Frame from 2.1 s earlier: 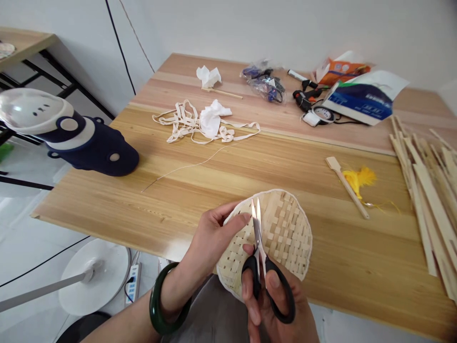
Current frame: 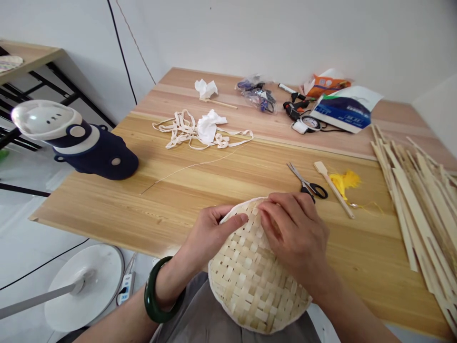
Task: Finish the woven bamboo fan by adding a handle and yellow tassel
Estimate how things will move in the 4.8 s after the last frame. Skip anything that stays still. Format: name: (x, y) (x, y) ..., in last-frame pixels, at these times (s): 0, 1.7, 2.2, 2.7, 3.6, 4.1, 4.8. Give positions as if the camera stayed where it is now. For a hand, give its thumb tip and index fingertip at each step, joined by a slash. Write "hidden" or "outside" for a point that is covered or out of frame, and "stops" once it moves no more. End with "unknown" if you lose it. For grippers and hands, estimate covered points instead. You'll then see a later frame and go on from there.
round woven bamboo fan: (259, 265) (328, 218) (265, 216) (257, 256) (254, 254) (258, 244) (255, 247)
left hand: (248, 216)/(251, 223) (211, 165)/(228, 169) (245, 213)/(255, 213) (245, 215)/(248, 233) (242, 214)/(231, 236) (231, 204)/(237, 212) (252, 200)/(257, 198)
right hand: (266, 210)/(259, 210) (355, 287)/(327, 247) (266, 264)/(259, 244) (256, 212)/(248, 206) (274, 215)/(267, 214) (297, 209)/(293, 204) (287, 213)/(279, 206)

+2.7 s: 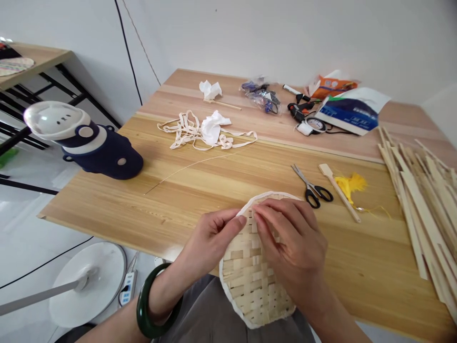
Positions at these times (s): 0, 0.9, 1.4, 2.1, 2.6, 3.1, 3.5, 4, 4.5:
round woven bamboo fan: (262, 259) (258, 258) (263, 247) (259, 250) (250, 253) (241, 259) (243, 263) (241, 257) (237, 257)
left hand: (250, 217)/(252, 235) (247, 216)/(235, 238) (235, 206)/(241, 214) (256, 203)/(261, 201) (253, 208)/(256, 212) (255, 213)/(261, 212) (254, 214)/(261, 217) (253, 211)/(255, 219) (259, 211)/(263, 221)
right hand: (261, 215)/(252, 209) (279, 218)/(272, 217) (302, 212)/(298, 207) (292, 216)/(284, 209) (290, 209)/(288, 196) (277, 210)/(270, 208) (279, 218)/(273, 216) (269, 209)/(266, 206) (265, 208)/(259, 209)

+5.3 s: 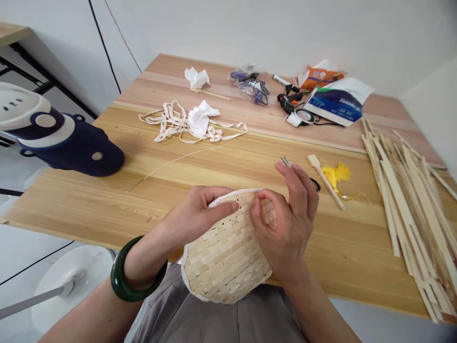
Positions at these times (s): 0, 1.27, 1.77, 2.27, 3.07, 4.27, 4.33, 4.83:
round woven bamboo fan: (230, 246) (252, 249) (257, 199) (252, 228) (248, 246) (243, 251) (243, 251) (241, 248)
left hand: (244, 205)/(248, 211) (238, 188)/(240, 185) (253, 209)/(260, 204) (234, 206)/(236, 209) (235, 211)/(241, 212) (239, 208)/(248, 206) (241, 208)/(249, 206) (238, 208)/(241, 205)
right hand: (263, 198)/(258, 198) (297, 208)/(288, 205) (256, 244)/(244, 223) (276, 204)/(278, 177) (280, 200)/(275, 194) (267, 200)/(268, 186) (262, 200)/(265, 186) (290, 176)/(288, 171)

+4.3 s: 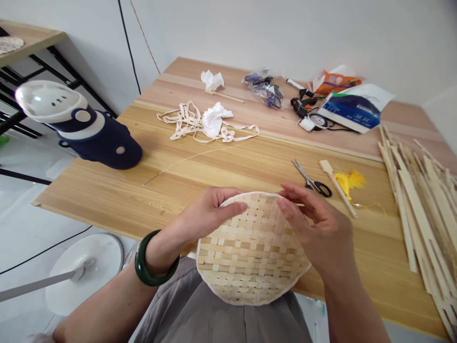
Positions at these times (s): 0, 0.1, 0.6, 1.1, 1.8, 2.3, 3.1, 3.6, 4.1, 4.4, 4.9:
black-handled scissors: (308, 181) (308, 181) (308, 181) (308, 184) (327, 188) (293, 237) (293, 231) (298, 236) (295, 233) (295, 231) (286, 240)
left hand: (252, 206)/(260, 205) (254, 206)/(261, 206) (251, 206)/(253, 204) (247, 203)/(249, 201) (249, 205)/(253, 202) (253, 208)/(255, 208) (254, 211)/(260, 205) (255, 211)/(261, 205) (256, 211)/(262, 205) (256, 211)/(263, 205) (257, 213)/(265, 208)
right hand: (279, 200)/(280, 187) (275, 200)/(277, 187) (303, 179)/(301, 174) (306, 193)/(308, 186) (325, 201)/(320, 188) (327, 262)/(287, 250) (325, 238)/(291, 248) (327, 251)/(287, 253) (323, 246)/(290, 251) (325, 240)/(290, 247) (318, 245)/(283, 254)

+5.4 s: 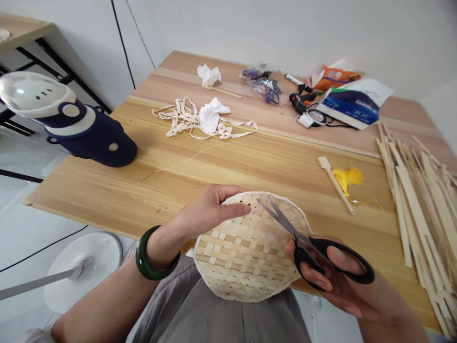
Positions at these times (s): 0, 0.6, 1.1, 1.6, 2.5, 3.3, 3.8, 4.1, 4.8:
round woven bamboo fan: (252, 247) (252, 246) (250, 246) (250, 247) (253, 253) (253, 250) (259, 251) (263, 254) (257, 257)
black-handled scissors: (296, 235) (286, 232) (316, 198) (304, 180) stops
left hand: (255, 209)/(261, 205) (257, 211)/(265, 205) (253, 207)/(256, 206) (259, 210)/(266, 207) (262, 208)/(261, 215) (258, 208)/(259, 213) (266, 212)/(266, 217) (271, 214)/(273, 217) (266, 212)/(266, 219)
right hand: (323, 246)/(288, 252) (318, 240)/(282, 251) (316, 207)/(324, 201) (282, 203)/(274, 200) (267, 199)/(268, 207) (269, 195)/(267, 202) (275, 198)/(273, 204) (288, 201)/(288, 207) (273, 199)/(271, 209)

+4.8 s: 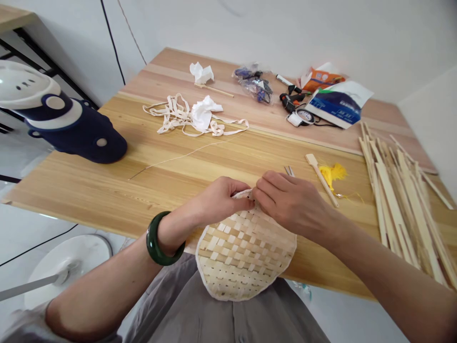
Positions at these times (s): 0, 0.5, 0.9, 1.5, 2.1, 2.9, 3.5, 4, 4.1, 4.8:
round woven bamboo fan: (246, 246) (252, 242) (249, 240) (253, 226) (254, 241) (244, 222) (238, 227) (236, 234) (236, 236) (248, 246)
left hand: (254, 204)/(255, 210) (257, 204)/(263, 205) (256, 202)/(262, 203) (249, 181)/(255, 179) (248, 188)/(253, 191) (239, 186)/(240, 176) (244, 191)/(245, 199) (247, 197)/(242, 207) (248, 199)/(244, 207) (251, 195)/(252, 200)
right hand: (261, 191)/(260, 201) (271, 189)/(271, 195) (272, 186)/(267, 179) (266, 193)/(256, 191) (263, 203)/(253, 206) (268, 192)/(258, 185) (269, 180)/(265, 171) (259, 185)/(256, 193) (259, 185)/(256, 195) (268, 181)/(265, 186)

